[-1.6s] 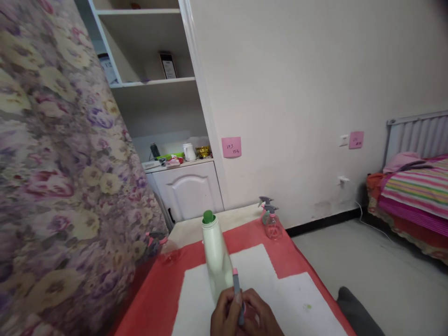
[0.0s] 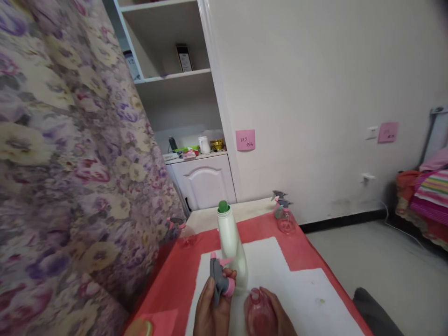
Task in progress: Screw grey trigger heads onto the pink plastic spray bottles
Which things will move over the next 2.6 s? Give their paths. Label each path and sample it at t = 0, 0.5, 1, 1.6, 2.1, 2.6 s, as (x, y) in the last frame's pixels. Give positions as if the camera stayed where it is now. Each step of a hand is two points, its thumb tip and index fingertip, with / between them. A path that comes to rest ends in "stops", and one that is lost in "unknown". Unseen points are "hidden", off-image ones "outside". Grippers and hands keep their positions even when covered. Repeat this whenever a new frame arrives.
grey and pink trigger head: (219, 278) (186, 290) (182, 301) (197, 292) (207, 286) (206, 298)
left hand: (213, 277)/(221, 272) (180, 291)/(181, 272) (172, 305)/(179, 286) unknown

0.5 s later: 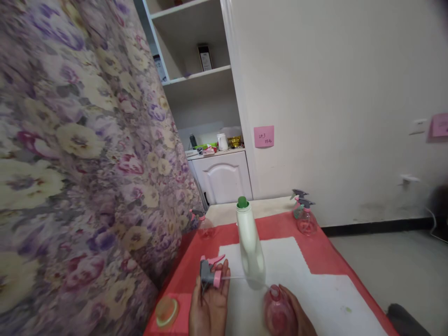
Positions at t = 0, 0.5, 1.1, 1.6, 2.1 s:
grey and pink trigger head: (209, 274) (206, 284) (218, 278) (226, 274) (224, 285)
left hand: (204, 275)/(204, 258) (197, 286)/(202, 271) unknown
right hand: (280, 310)/(279, 289) (279, 320)/(281, 290) (278, 320)/(280, 290) unknown

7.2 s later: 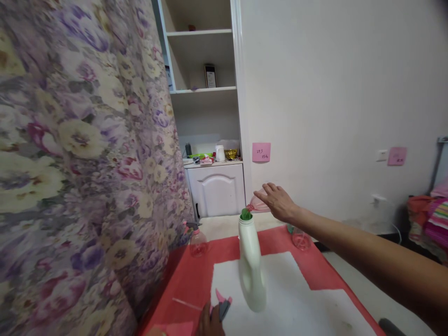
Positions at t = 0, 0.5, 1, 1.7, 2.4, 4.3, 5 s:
pink plastic spray bottle: (262, 203) (260, 203) (259, 202) (253, 202) (257, 203) (287, 331) (287, 330)
grey and pink trigger head: hidden hidden (223, 309) (223, 309) (223, 309) (236, 290) (265, 287)
right hand: (272, 203)/(255, 193) (271, 201)/(253, 193) (265, 198)/(251, 194) (253, 200)/(245, 197) (267, 201)/(250, 196) outside/(286, 303) outside/(286, 303)

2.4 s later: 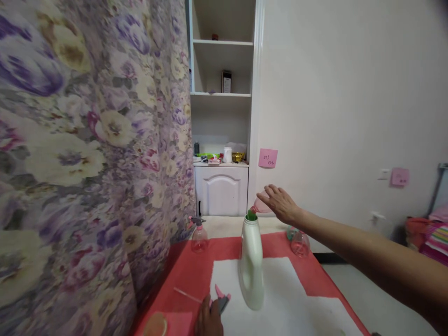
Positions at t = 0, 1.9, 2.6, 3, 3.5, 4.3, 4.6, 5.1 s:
pink plastic spray bottle: (265, 204) (284, 329) (284, 328) (283, 329) (286, 331) (298, 327) (297, 331) (296, 334)
grey and pink trigger head: (221, 304) (244, 279) (269, 280) (280, 281) (284, 280) (286, 281) (282, 287) (286, 287)
left hand: (208, 320)/(217, 300) (250, 288)/(240, 278) unknown
right hand: (274, 204)/(259, 197) outside/(285, 303) outside/(285, 303) outside/(284, 304) outside/(283, 302) (288, 304)/(285, 292) (286, 304)/(282, 297) (289, 304)/(281, 298)

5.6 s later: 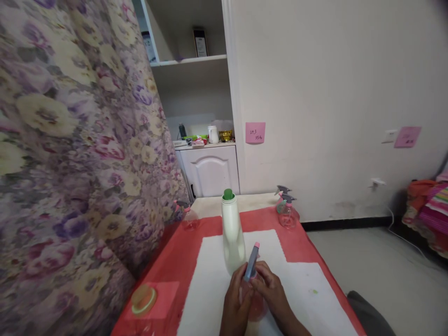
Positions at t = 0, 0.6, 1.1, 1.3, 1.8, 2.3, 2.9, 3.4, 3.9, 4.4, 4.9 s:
left hand: (253, 284)/(250, 263) (251, 287)/(251, 265) (250, 287)/(245, 267) (249, 287)/(243, 267) (248, 282)/(246, 265) (255, 260)/(255, 262) (253, 259)/(252, 263) (254, 260)/(253, 268) (253, 263)/(252, 269) stops

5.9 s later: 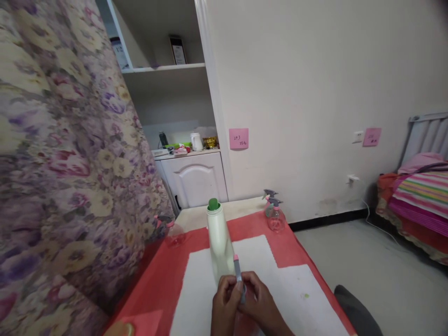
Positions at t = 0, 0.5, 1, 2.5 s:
right hand: (233, 297)/(238, 286) (236, 293)/(237, 287) (234, 294)/(239, 287) (246, 325)/(244, 284)

